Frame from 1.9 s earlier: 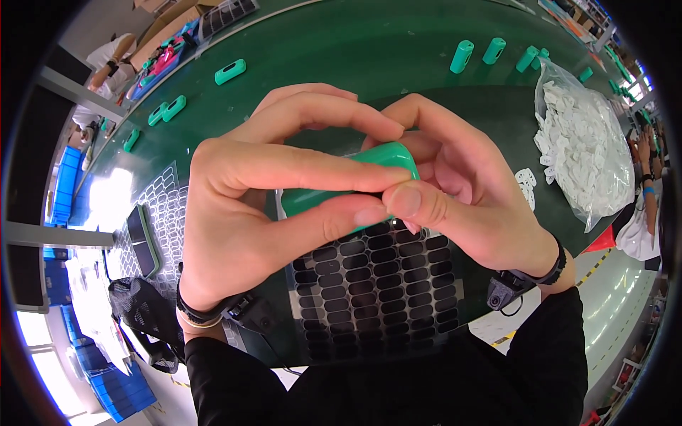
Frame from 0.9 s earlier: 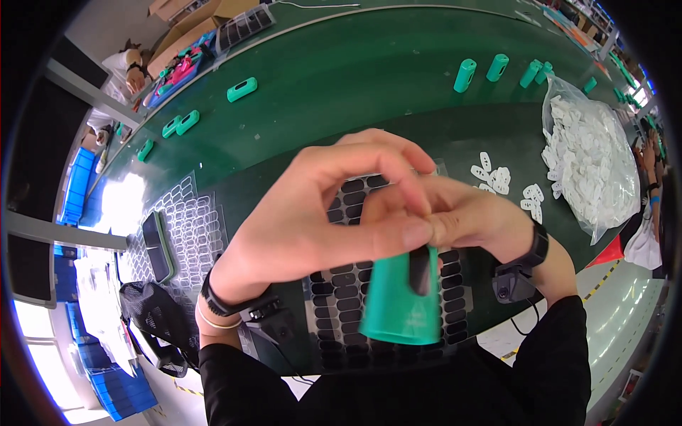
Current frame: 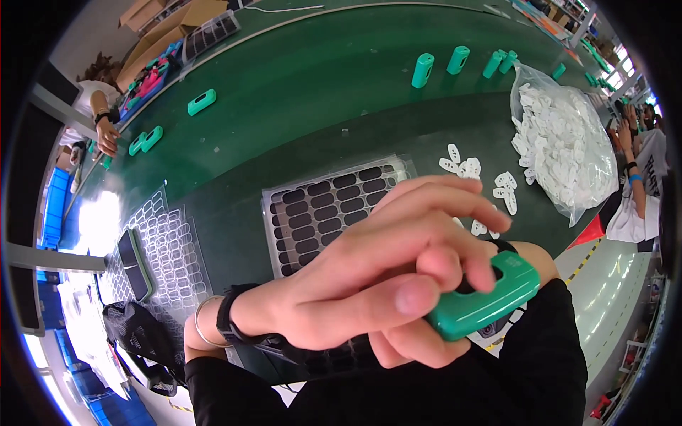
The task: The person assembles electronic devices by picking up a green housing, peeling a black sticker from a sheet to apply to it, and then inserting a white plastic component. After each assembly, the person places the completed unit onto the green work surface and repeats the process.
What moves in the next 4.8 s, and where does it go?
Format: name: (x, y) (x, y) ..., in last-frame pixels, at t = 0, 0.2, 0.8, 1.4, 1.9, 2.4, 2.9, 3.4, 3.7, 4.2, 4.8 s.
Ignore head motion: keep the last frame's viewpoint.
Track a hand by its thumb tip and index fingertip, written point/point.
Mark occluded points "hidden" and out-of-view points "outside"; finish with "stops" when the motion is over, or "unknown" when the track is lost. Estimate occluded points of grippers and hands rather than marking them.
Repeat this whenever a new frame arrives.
green device housing: (485, 296) (479, 309) (467, 299) (472, 287) (475, 277) (489, 279) (490, 274) (488, 275) (492, 282) (491, 286) (472, 292)
left hand: (419, 290)/(470, 274) (428, 318)/(465, 298) (416, 304)/(456, 284) (414, 293)/(437, 237) (434, 270)/(447, 231) (400, 287)/(426, 234) (355, 286)/(398, 229) (361, 290)/(418, 229) (359, 279)/(427, 220) (388, 264)/(451, 217) (386, 255)/(418, 177)
right hand: (405, 302)/(377, 298) (421, 319)/(383, 304) (431, 319)/(390, 303) (372, 285)/(378, 329) (409, 220)/(453, 325) (400, 233)/(478, 331) (394, 234)/(499, 331) (384, 219)/(490, 330) (396, 241)/(480, 341) (386, 242)/(443, 340) (389, 212)/(410, 320)

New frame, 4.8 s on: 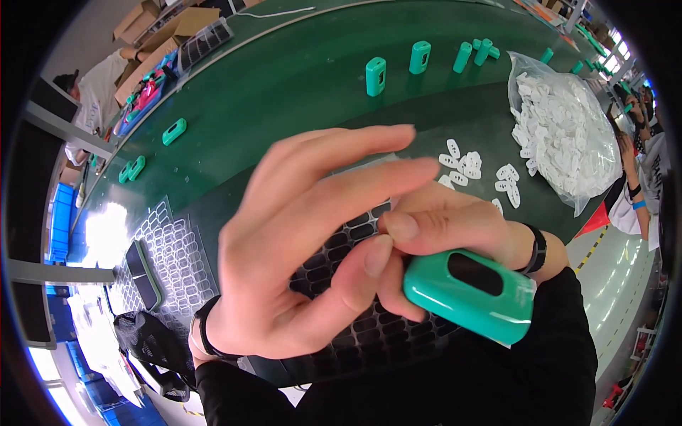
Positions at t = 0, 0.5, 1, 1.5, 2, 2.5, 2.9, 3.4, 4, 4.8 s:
green device housing: (469, 295) (468, 293) (442, 292) (435, 299) (433, 325) (434, 317) (451, 318) (386, 137) (407, 204) (403, 205)
white plastic insert: hidden hidden hidden hidden hidden hidden hidden hidden (456, 149) (407, 203)
left hand: (377, 264)/(408, 180) (336, 224)/(348, 199) (346, 209)/(348, 196) (351, 212)/(335, 222) (345, 222)/(345, 241) (359, 211)/(354, 205) (360, 228)/(347, 209) (367, 170)/(339, 113) (398, 221)/(399, 189) (401, 219)/(398, 195)
right hand: (379, 219)/(409, 323) (371, 198)/(385, 262) (371, 192)/(365, 259) (377, 194)/(369, 268) (386, 199)/(357, 304) (399, 188)/(368, 286) (420, 170)/(378, 298) (402, 107)/(396, 81) (464, 150)/(461, 140) (453, 203)/(431, 205)

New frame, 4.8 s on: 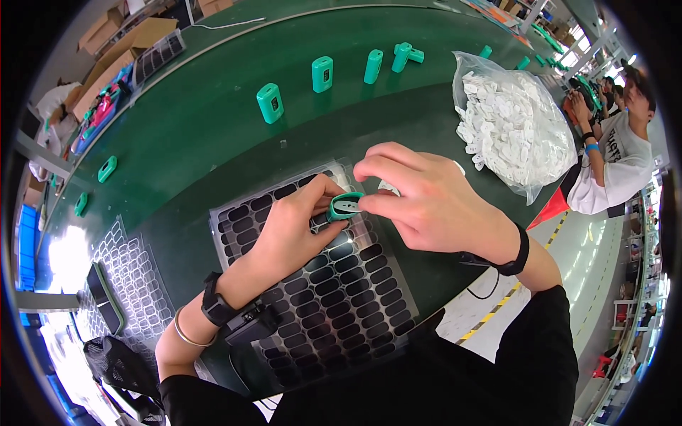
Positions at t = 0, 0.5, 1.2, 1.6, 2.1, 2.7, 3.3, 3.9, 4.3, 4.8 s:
green device housing: (343, 208) (344, 206) (351, 201) (132, 120) (157, 111) (139, 128) stops
green device housing: (270, 103) (270, 103) (270, 103) (270, 103) (270, 103) (270, 103) (270, 103) (277, 156) (371, 197) (369, 192)
black oval sticker: hidden hidden hidden (369, 254) (368, 256) (381, 255) (377, 254) (434, 197) (381, 213) (382, 202)
left hand: (345, 223)/(340, 198) (345, 222)/(341, 197) (343, 218)/(342, 190) (137, 125)/(134, 116) (156, 108)/(147, 114) (155, 224)/(141, 185) (219, 186)/(201, 132) (300, 177)/(280, 82) (370, 243)/(365, 161) (364, 219)/(367, 164)
right hand: (394, 202)/(372, 205) (395, 201)/(373, 203) (395, 189)/(358, 193) (381, 268)/(372, 247) (375, 270)/(375, 248) (389, 268)/(387, 245) (391, 251)/(398, 242) (445, 204)/(445, 188) (403, 219)/(404, 211) (395, 212)/(391, 165)

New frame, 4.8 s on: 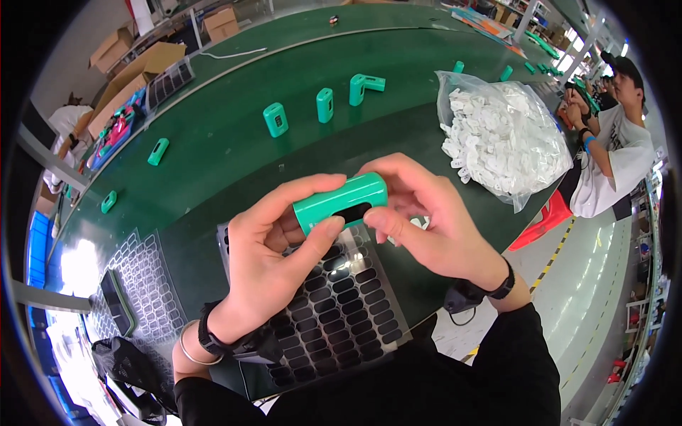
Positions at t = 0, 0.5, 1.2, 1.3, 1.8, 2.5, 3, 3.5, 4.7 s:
green device housing: (341, 204) (333, 232) (313, 200) (311, 205) (318, 210) (325, 211) (332, 209) (331, 215) (181, 146)
white plastic insert: hidden (443, 183) (443, 183) (443, 183) (431, 181) (373, 183) (336, 205) (332, 214) hidden
left hand: (337, 227)/(337, 181) (325, 251)/(328, 200) (320, 215)/(316, 188) (318, 220)/(314, 195) (321, 223)/(322, 197) (327, 226)/(329, 198) (335, 226)/(334, 194) (334, 232)/(334, 201) (180, 145)/(175, 138)
right hand: (367, 221)/(363, 181) (412, 227)/(415, 213) (482, 210)/(482, 204) (481, 208)/(479, 192) (439, 185)/(442, 179) (383, 192)/(383, 182) (349, 210)/(347, 204) (373, 225)/(346, 219) (376, 284)/(376, 267)

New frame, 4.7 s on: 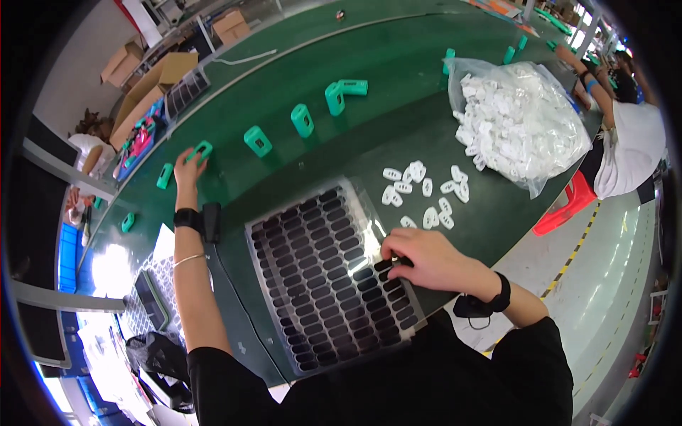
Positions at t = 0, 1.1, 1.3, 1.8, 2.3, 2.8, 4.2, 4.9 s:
green device housing: (199, 153) (178, 181) stops
green device housing: (257, 141) (257, 141) (249, 143) (325, 216) (373, 218) (380, 236) hidden (348, 245)
black oval sticker: (384, 265) (381, 257) (395, 258) (423, 224) (386, 232) (392, 246) hidden hidden
white plastic insert: hidden hidden hidden hidden hidden hidden (417, 219) (383, 250)
left hand: (199, 153)/(193, 147) (220, 186)/(208, 162) (254, 145)/(231, 124) (320, 239)/(313, 176) (372, 248)/(364, 204) (378, 258)/(377, 227) unknown
right hand: (393, 274)/(392, 257) (395, 253)/(400, 249) (411, 254)/(415, 251) (430, 233)/(431, 219) (403, 237)/(401, 226) (405, 245)/(409, 200) (425, 226)/(425, 221) (394, 254)/(388, 244)

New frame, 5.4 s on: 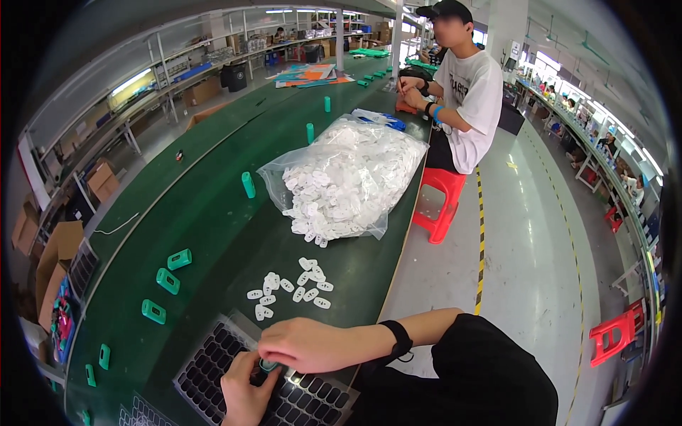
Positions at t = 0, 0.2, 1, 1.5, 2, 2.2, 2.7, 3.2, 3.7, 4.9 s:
green device housing: (267, 363) (266, 362) (272, 354) (271, 353) (278, 361) (271, 362) (234, 393) (152, 362) (114, 331) (105, 342)
green device housing: (153, 311) (153, 311) (153, 311) (153, 311) (153, 311) (153, 311) (153, 311) (153, 311) (153, 311) (231, 422)
white plastic insert: (269, 363) (266, 362) (271, 358) (273, 360) (275, 362) (278, 362) (263, 379) hidden hidden hidden
left hand: (278, 371)/(263, 356) (278, 370)/(263, 357) (279, 368)/(267, 349) (279, 369)/(267, 349) (284, 371)/(273, 353) (284, 371)/(276, 353) (269, 386)/(257, 367) (159, 360)/(144, 346) (111, 326)/(110, 325) (263, 425)/(261, 405)
right hand: (274, 361)/(271, 355) (281, 366)/(274, 357) (287, 366)/(280, 355) (291, 370)/(273, 361) (305, 362)/(286, 359) (310, 360)/(292, 360) (287, 367)/(270, 373) (310, 362)/(294, 355) (319, 370)/(313, 364) (319, 377)/(317, 368)

